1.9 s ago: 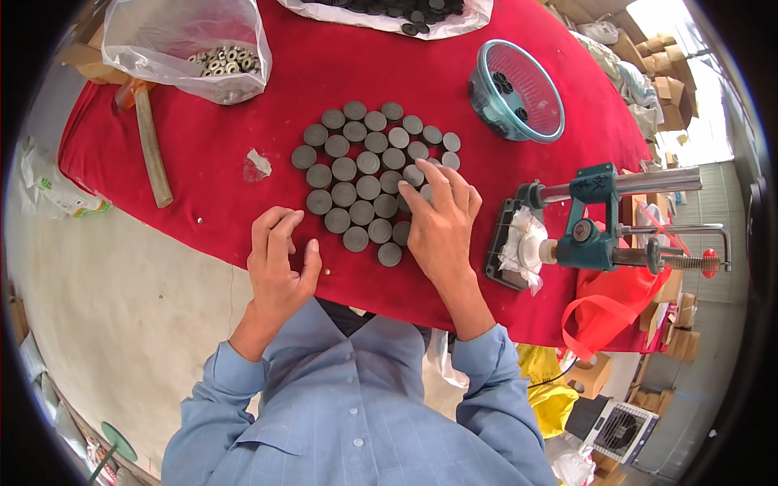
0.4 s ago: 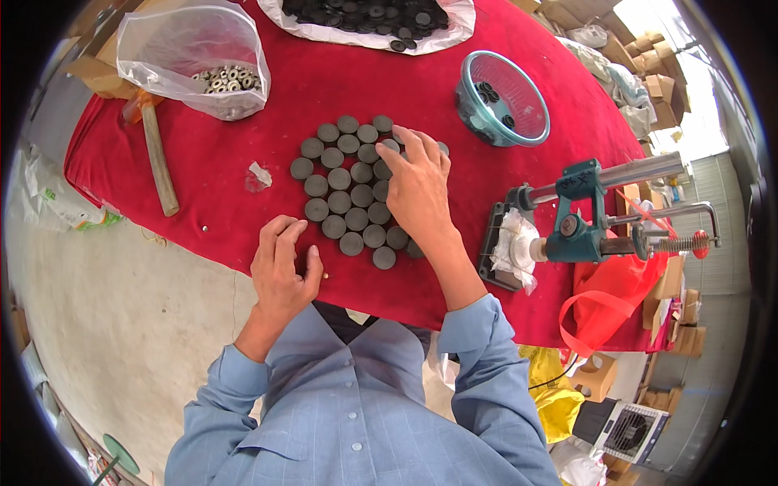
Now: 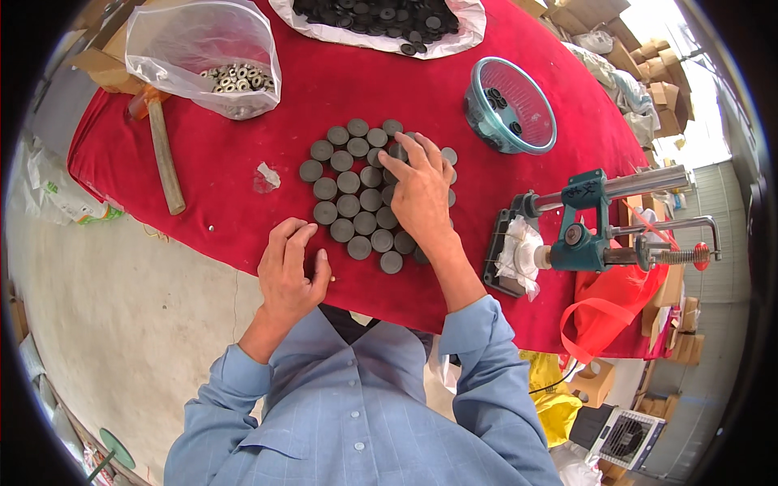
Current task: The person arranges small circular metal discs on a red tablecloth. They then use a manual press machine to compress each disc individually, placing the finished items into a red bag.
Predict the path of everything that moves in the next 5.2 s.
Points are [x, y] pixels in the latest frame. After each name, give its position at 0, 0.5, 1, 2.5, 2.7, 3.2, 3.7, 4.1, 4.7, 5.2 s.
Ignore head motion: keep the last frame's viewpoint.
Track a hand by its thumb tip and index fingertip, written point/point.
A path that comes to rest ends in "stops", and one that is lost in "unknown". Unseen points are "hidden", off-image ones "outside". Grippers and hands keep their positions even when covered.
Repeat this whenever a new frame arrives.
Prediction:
cluster of dark grey discs: [370, 190] [381, 190] [386, 179] [379, 174] [383, 176] [384, 176] [401, 180] [383, 179] stops
dark grey disc: [359, 248] [359, 248] [352, 232] hidden hidden hidden hidden [356, 232] stops
left hand: [315, 250]/[313, 226] [363, 276]/[315, 188] [371, 239]/[329, 165] [418, 188]/[425, 152] [428, 202]/[442, 165] [429, 220]/[443, 186] [405, 181]/[415, 144] [326, 190]/[331, 155] [324, 168]/[331, 136] [336, 169]/[340, 146]
right hand: [404, 180]/[385, 157] [403, 272]/[464, 207] [385, 252]/[449, 190] [439, 239]/[460, 212] [439, 238]/[460, 211] [437, 241]/[456, 213] stops

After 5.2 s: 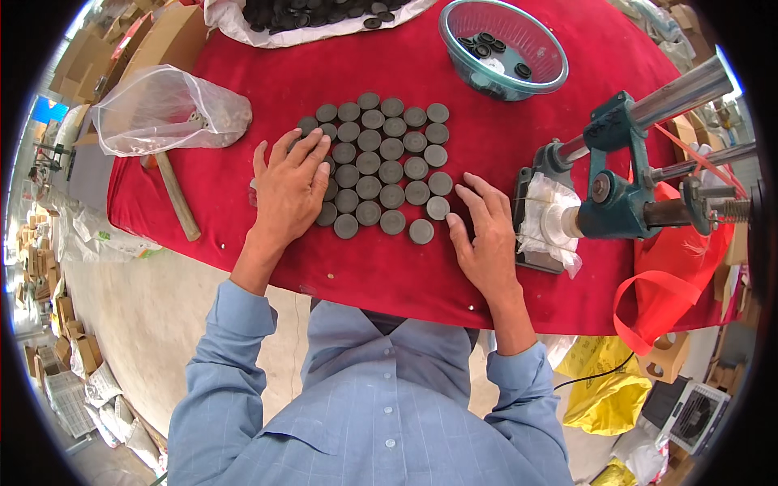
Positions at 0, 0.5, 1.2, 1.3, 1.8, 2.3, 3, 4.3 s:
dark grey disc: [421, 231] [421, 231] [421, 231] [421, 231] [421, 231] [421, 231] [421, 231] [415, 216]
left hand: [323, 164]/[324, 140] [269, 187]/[262, 161] [297, 193]/[290, 163] [298, 193]/[291, 162] [328, 145]/[319, 112] [339, 150]/[327, 108] [303, 168]/[283, 124] [346, 235]/[291, 160]

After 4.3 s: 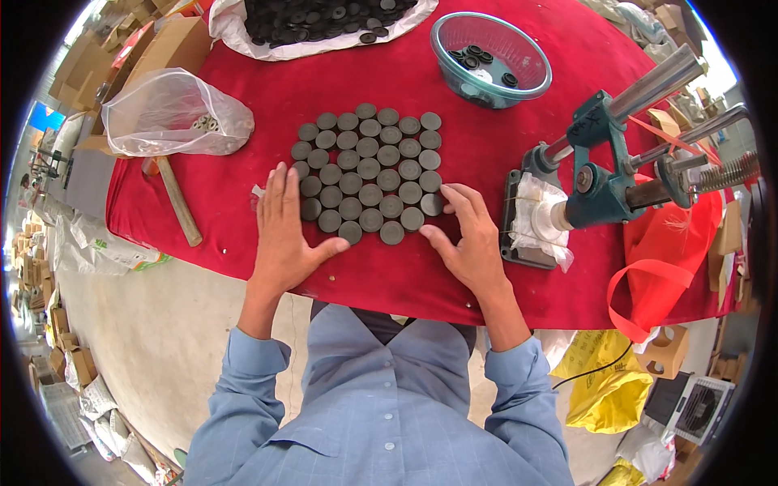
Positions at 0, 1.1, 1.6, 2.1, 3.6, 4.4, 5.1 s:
left hand: [345, 241]/[293, 169] [332, 168]/[312, 119] [382, 143]/[371, 105] [389, 144]/[379, 105] [415, 168]/[399, 129] [346, 232]/[316, 194] [339, 261]/[319, 219]
right hand: [424, 230]/[445, 188] [434, 220]/[445, 190] [431, 223]/[443, 193] [434, 219]/[445, 192] [457, 201]/[457, 179] [410, 229]/[446, 184] [415, 263]/[427, 218]

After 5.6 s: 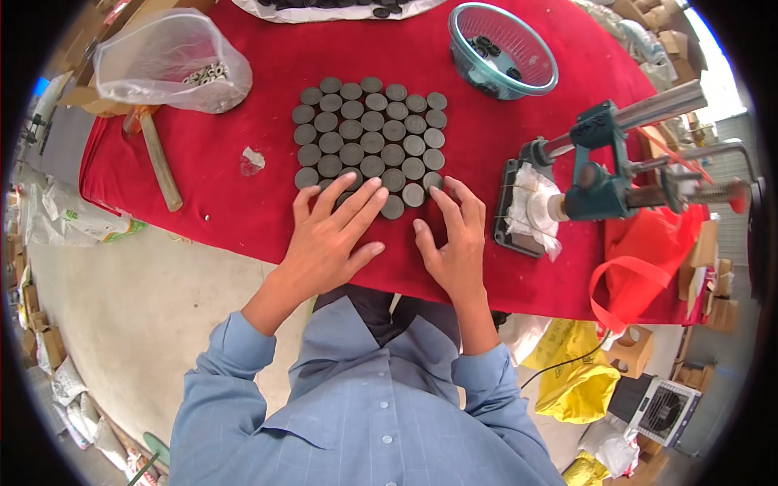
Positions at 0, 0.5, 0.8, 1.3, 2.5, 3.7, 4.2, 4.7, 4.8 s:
teal manual press machine: [596, 176] [596, 176] [596, 176] [596, 176] [596, 176] [561, 158] stops
dark grey disc: hidden hidden hidden hidden [412, 247] [447, 234] [497, 203] [501, 202] [505, 204]
left hand: [373, 246]/[379, 194] [380, 234]/[385, 188] [370, 222]/[366, 169] [358, 203]/[353, 155] [400, 253]/[386, 216] [438, 249]/[431, 212] [487, 214]/[490, 174] [488, 204]/[488, 161] [487, 204]/[488, 161]
right hand: [421, 224]/[437, 189] [431, 210]/[452, 180] [434, 205]/[455, 178] [428, 217]/[446, 188] [514, 245]/[535, 227] [509, 176]/[526, 161] [572, 213]/[583, 188] unknown

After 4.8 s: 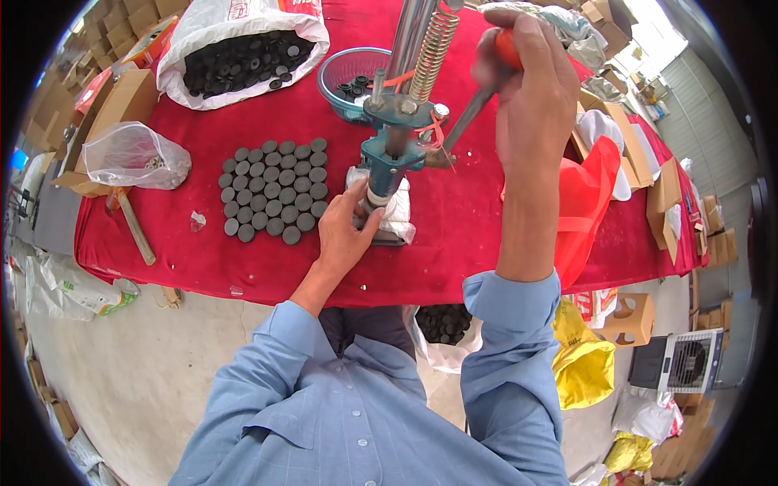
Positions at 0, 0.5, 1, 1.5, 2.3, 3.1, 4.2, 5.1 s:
dark grey disc: [368, 205] hidden hidden hidden [423, 180] stops
dark grey disc: [292, 236] [290, 242] [289, 248] [365, 209] hidden hidden [404, 184] hidden
dark grey disc: [320, 209] [320, 209] [320, 209] [316, 210] [310, 211] [363, 202] hidden [422, 203]
left hand: [375, 213]/[360, 177] [324, 230]/[319, 208] [295, 260]/[294, 243] [361, 221]/[343, 188] [326, 228]/[325, 208] [371, 213]/[356, 176] [323, 207]/[324, 187] [365, 217]/[352, 188]
right hand: [523, 21]/[487, 19] [478, 310]/[460, 290] [480, 291]/[466, 268] [522, 38]/[487, 57] [443, 320]/[450, 300] [507, 80]/[492, 77] [458, 261]/[479, 241] [478, 236]/[496, 215]

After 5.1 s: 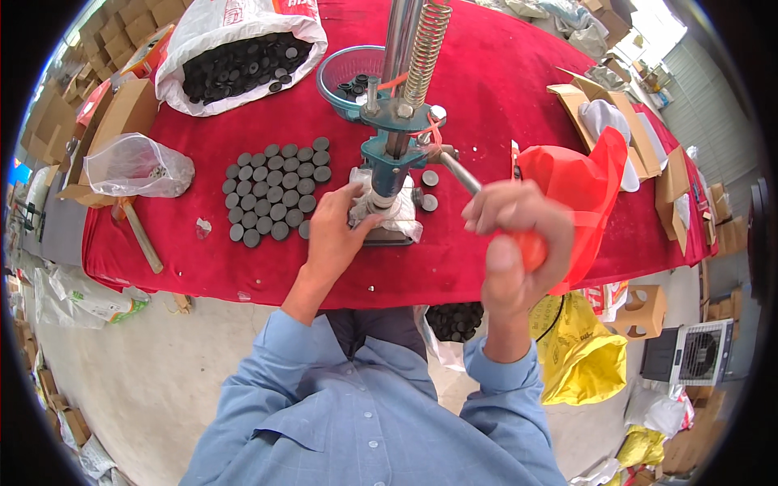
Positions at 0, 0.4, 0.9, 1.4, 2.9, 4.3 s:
dark grey disc: [305, 230] [300, 232] [374, 205] hidden hidden hidden
left hand: [373, 216]/[359, 188] [316, 248]/[313, 224] [386, 212]/[366, 172] [331, 217]/[322, 197] [358, 200]/[350, 175] [325, 206]/[317, 184]
right hand: [487, 237]/[505, 216] [442, 303]/[467, 288] [500, 91]/[503, 90] [460, 274]/[487, 252] [478, 248]/[502, 224] [466, 259]/[493, 236]

